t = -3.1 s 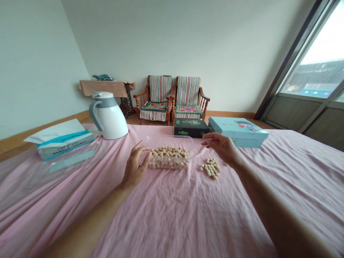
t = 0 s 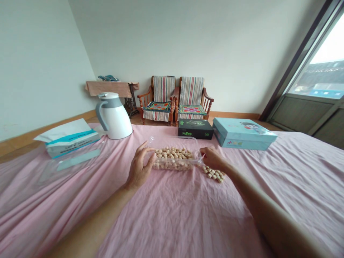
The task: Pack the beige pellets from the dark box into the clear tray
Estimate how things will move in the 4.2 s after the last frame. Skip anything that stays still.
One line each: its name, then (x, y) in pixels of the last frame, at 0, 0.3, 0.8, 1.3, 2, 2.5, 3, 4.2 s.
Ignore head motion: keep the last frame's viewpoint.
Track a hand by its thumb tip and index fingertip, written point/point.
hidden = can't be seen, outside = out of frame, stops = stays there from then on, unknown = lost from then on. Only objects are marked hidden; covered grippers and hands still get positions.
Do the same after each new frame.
right hand: (205, 158)/(200, 158) (208, 154)/(203, 154) (203, 156)/(201, 156) (204, 158)/(202, 159) (208, 164)/(204, 164) (203, 141)/(200, 137) (205, 171)/(202, 171) (211, 152)/(208, 153)

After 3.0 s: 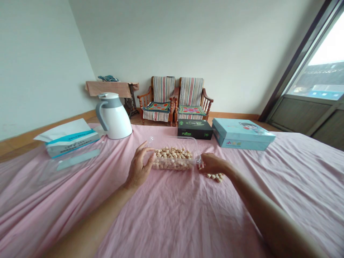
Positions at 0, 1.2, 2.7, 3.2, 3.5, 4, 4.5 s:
right hand: (204, 171)/(201, 171) (210, 152)/(208, 153) (212, 164)/(207, 166) (203, 142)/(199, 138) (209, 164)/(206, 166) (198, 143)/(195, 138) (210, 166)/(207, 165)

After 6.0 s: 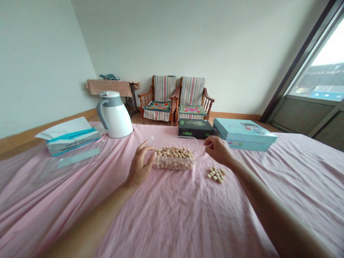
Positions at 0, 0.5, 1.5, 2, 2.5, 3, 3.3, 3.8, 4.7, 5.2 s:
right hand: (207, 148)/(204, 147) (216, 163)/(211, 163) (211, 161)/(208, 162) (210, 152)/(209, 148) (215, 171)/(210, 170) (210, 150)/(208, 145) (219, 164)/(214, 164) (216, 160)/(213, 158) (222, 169)/(217, 169) (215, 151)/(213, 150)

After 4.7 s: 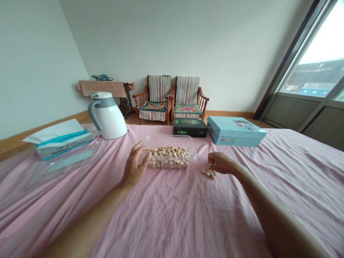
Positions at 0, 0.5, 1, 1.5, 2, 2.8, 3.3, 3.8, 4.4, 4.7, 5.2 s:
right hand: (215, 166)/(211, 166) (208, 148)/(206, 148) (211, 156)/(209, 155) (210, 161)/(209, 164) (204, 151)/(202, 149) (207, 153)/(207, 154) (214, 158)/(211, 158) (209, 157)/(207, 156) (209, 168)/(208, 165) (211, 174)/(205, 173) (200, 143)/(200, 144)

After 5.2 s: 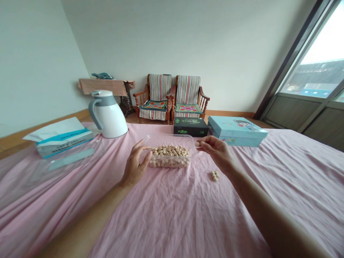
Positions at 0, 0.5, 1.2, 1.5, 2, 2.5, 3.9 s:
small pile of beige pellets: (214, 175) (214, 175) (205, 162) stops
right hand: (201, 142)/(201, 143) (216, 179)/(214, 171) (205, 167)/(201, 160) (208, 148)/(209, 146) (204, 160)/(202, 160) (204, 149)/(204, 146) (210, 162)/(204, 161)

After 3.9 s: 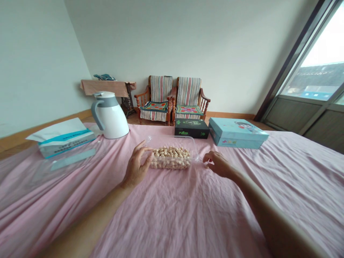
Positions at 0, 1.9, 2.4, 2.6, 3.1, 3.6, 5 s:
clear plastic tray: (170, 154) (170, 154) (182, 153) (169, 153) (171, 153) (174, 150) (176, 151)
left hand: (152, 154)/(153, 151) (146, 151)/(145, 143) unknown
right hand: (211, 164)/(205, 162) (196, 151)/(190, 153) (203, 148)/(199, 149) (193, 150)/(188, 147) (197, 150)/(189, 148) (203, 148)/(193, 151) (200, 151)/(196, 158)

